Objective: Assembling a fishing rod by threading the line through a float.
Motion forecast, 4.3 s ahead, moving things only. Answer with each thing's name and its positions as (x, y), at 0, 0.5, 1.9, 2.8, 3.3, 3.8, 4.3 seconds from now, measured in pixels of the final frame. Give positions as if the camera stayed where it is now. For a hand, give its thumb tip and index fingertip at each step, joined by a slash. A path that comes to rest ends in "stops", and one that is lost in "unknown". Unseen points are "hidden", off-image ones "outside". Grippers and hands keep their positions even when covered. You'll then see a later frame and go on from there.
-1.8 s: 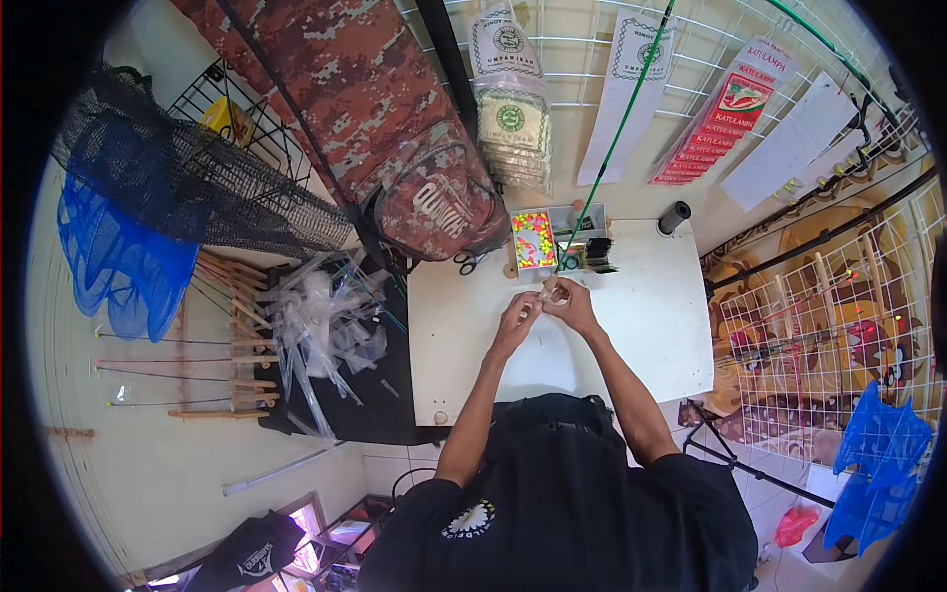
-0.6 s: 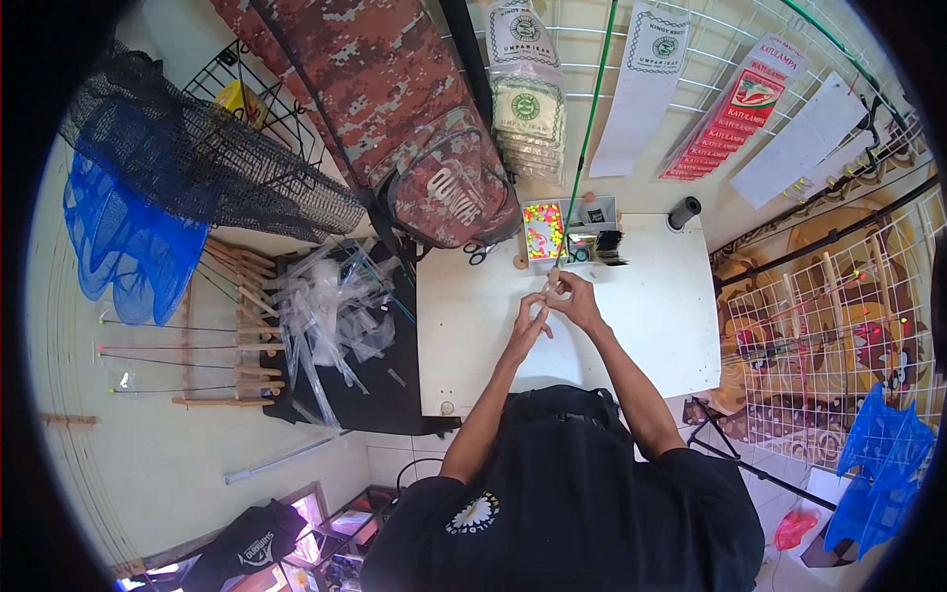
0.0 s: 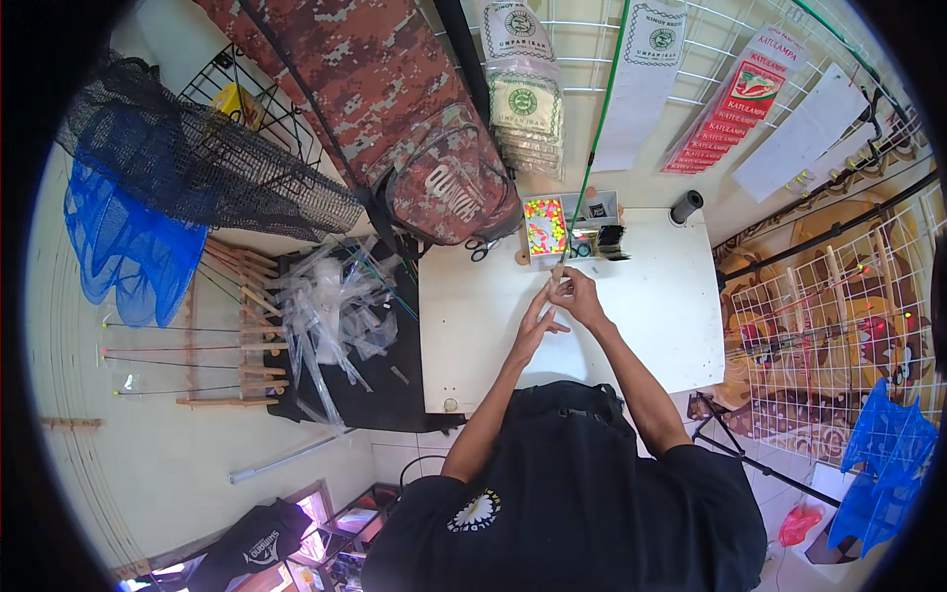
green fishing rod: (592, 152) (609, 157) (613, 155) (630, 171) (643, 200) (689, 240) (721, 345)
small wooden line spool: (553, 290) (549, 294) (551, 295) (567, 339) (586, 388) (610, 458) (628, 518)
left hand: (554, 311)/(547, 285) (558, 296)/(549, 276) (553, 304)/(551, 288) (581, 345)/(575, 331) (625, 378)/(623, 314) (697, 368)/(698, 336) (676, 438)/(679, 424)
right hand: (549, 294)/(553, 270) (550, 297)/(556, 272) (577, 272)/(573, 270) (593, 324)/(588, 322) (608, 364)/(605, 363) (618, 414)/(616, 413) (752, 440)/(761, 411)

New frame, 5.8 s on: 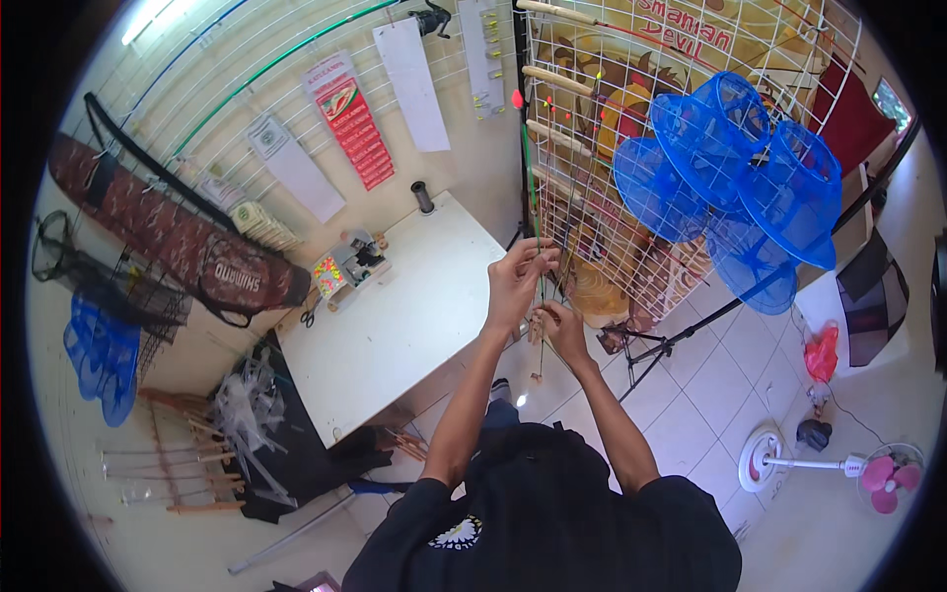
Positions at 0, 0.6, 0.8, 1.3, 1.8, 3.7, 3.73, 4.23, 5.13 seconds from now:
green fishing rod: (539, 255) (581, 249) (592, 240) (593, 226) (591, 221) hidden hidden hidden hidden
small wooden line spool: (536, 376) (544, 338) (549, 328) hidden hidden hidden hidden hidden hidden
left hand: (549, 255)/(548, 239) (527, 236)/(531, 233) (529, 242)/(531, 242) (536, 263)/(534, 255) (523, 273)/(519, 265) (408, 328)/(413, 325) (398, 331)/(403, 328) (268, 375)/(266, 374) (257, 359)/(253, 364)
right hand: (540, 309)/(537, 304) (577, 273)/(571, 265) (581, 264)/(575, 259) (582, 250)/(576, 252) (580, 242)/(578, 242) (478, 282)/(472, 281) (473, 283)/(467, 283) (401, 316)/(395, 319) (383, 309)/(382, 313)

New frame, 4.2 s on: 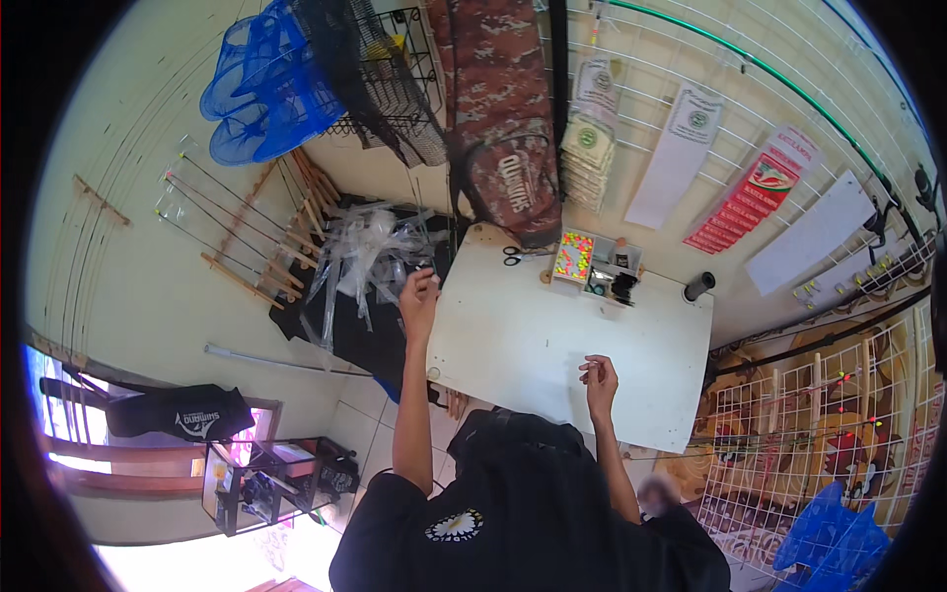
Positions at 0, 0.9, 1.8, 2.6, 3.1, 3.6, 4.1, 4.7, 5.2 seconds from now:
blue fishing rod: hidden hidden (418, 263) (377, 335) (379, 358) (477, 310) (562, 257) (675, 266) (668, 230)
left hand: (435, 278)/(432, 272) (432, 238)/(424, 237) (429, 265)/(432, 265) (396, 345)/(403, 344) (399, 370)/(407, 367) (487, 343)/(500, 338) (567, 317)/(556, 279) (603, 415)/(603, 406) (623, 351)/(628, 341)
right hand: (593, 364)/(586, 360) (587, 340)/(581, 340) (530, 388)/(527, 389) (526, 398)/(524, 397) (530, 410)/(526, 407) (503, 424)/(498, 403) (545, 406)/(547, 401) (659, 359)/(651, 349) (672, 325)/(678, 296)

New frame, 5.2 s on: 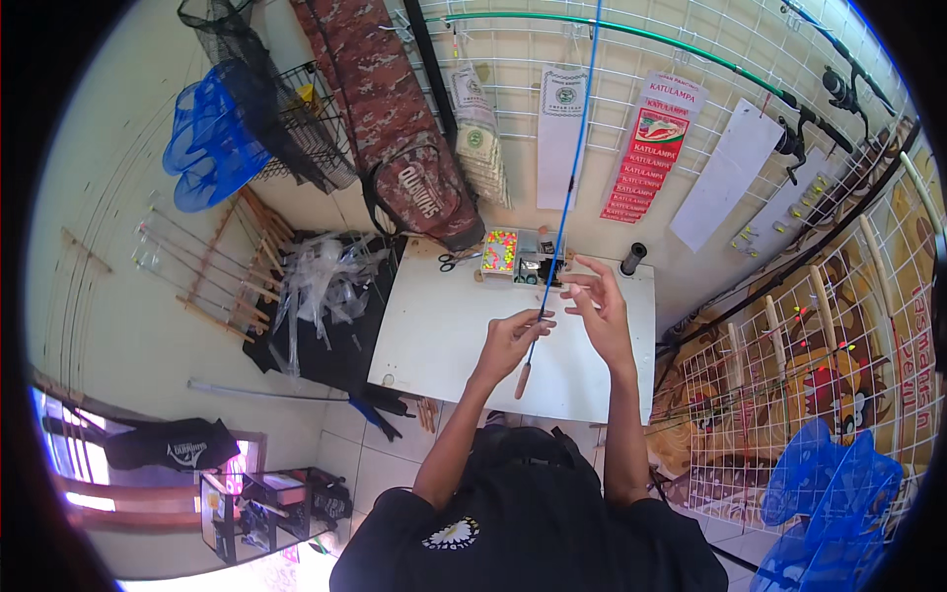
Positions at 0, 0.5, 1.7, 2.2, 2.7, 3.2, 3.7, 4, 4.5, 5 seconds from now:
blue fishing rod: (567, 204) (550, 173) (515, 152) (543, 148) (564, 157) (542, 157) (543, 157) (520, 154) stops
wooden spool of fishing line: hidden hidden hidden hidden hidden (567, 370) (569, 356) (560, 313) (561, 301) (541, 310)
left hand: (544, 325)/(549, 315) (530, 300)/(536, 295) (525, 300)/(533, 296) (524, 305)/(535, 296) (535, 291)/(537, 280) (535, 296)/(537, 293) (538, 296)/(535, 276) (520, 291)/(512, 265) (502, 290)/(502, 277) (535, 328)/(537, 297)
right hand: (575, 287)/(579, 260) (576, 314)/(583, 301) (570, 305)/(573, 277) (576, 302)/(575, 279) (573, 323)/(577, 310) (561, 364)/(567, 358) (565, 353)/(567, 349) (566, 310)/(562, 302) (570, 302)/(564, 295) (553, 310)/(547, 307)

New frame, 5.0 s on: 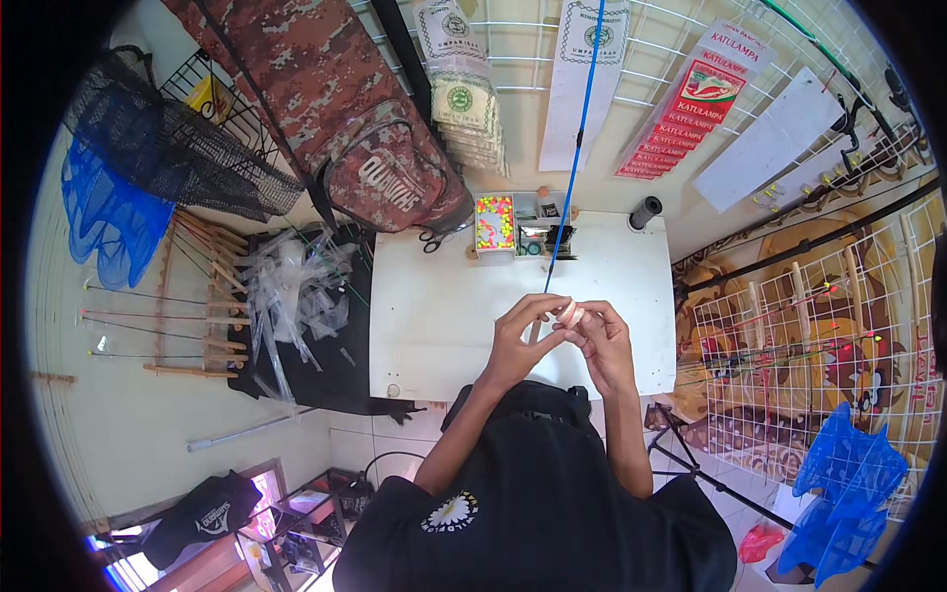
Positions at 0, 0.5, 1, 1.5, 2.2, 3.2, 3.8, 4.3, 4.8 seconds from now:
wooden spool of fishing line: (571, 314) (556, 326) (559, 335) (562, 340) (569, 348) (548, 334) (536, 360) (511, 346) (521, 329)
small rubber band: hidden hidden hidden hidden hidden hidden hidden (548, 361) (559, 304)
left hand: (567, 336)/(566, 301) (560, 342)/(561, 314) (563, 355)/(561, 323) (564, 361)/(565, 332) (570, 367)/(571, 337) (538, 339)/(539, 323) (536, 348)/(540, 352) (504, 331)/(512, 339) (518, 341)/(509, 322)
right hand: (586, 313)/(576, 306) (582, 330)/(583, 317) (580, 346)/(586, 339) (581, 354)/(587, 349) (581, 358)/(587, 345) (557, 333)/(560, 338) (533, 371)/(541, 368) (548, 360)/(554, 367) (564, 313)/(567, 305)

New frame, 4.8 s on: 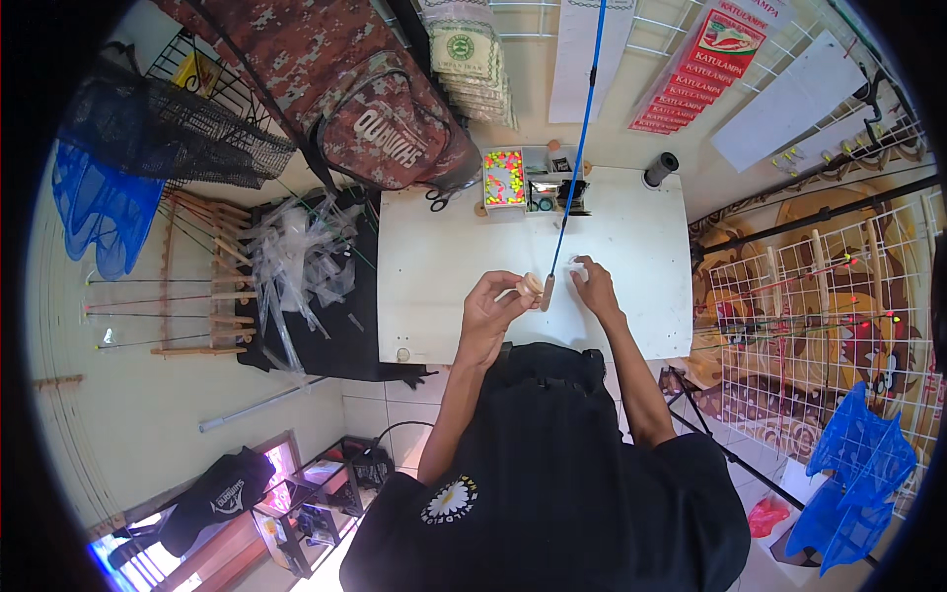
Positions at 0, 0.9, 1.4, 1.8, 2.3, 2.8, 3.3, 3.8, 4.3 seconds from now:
wooden spool of fishing line: (531, 287) (545, 300) (509, 287) (479, 283) (511, 299) (520, 301) (507, 289) (498, 288) (461, 286)
left hand: (529, 299)/(519, 280) (536, 307)/(537, 287) (504, 296)/(501, 276) (482, 294)/(473, 270) (520, 311)/(508, 282) (526, 321)/(524, 285) (506, 302)/(504, 276) (497, 301)/(493, 276) (465, 297)/(457, 273)
right hand: (576, 271)/(579, 263) (575, 294)/(574, 284) (665, 263)/(663, 260) (762, 281)/(759, 281) (603, 279)/(594, 269) (532, 321)/(517, 304) (563, 310)/(556, 323) (654, 262)/(644, 276) (762, 277)/(761, 277)

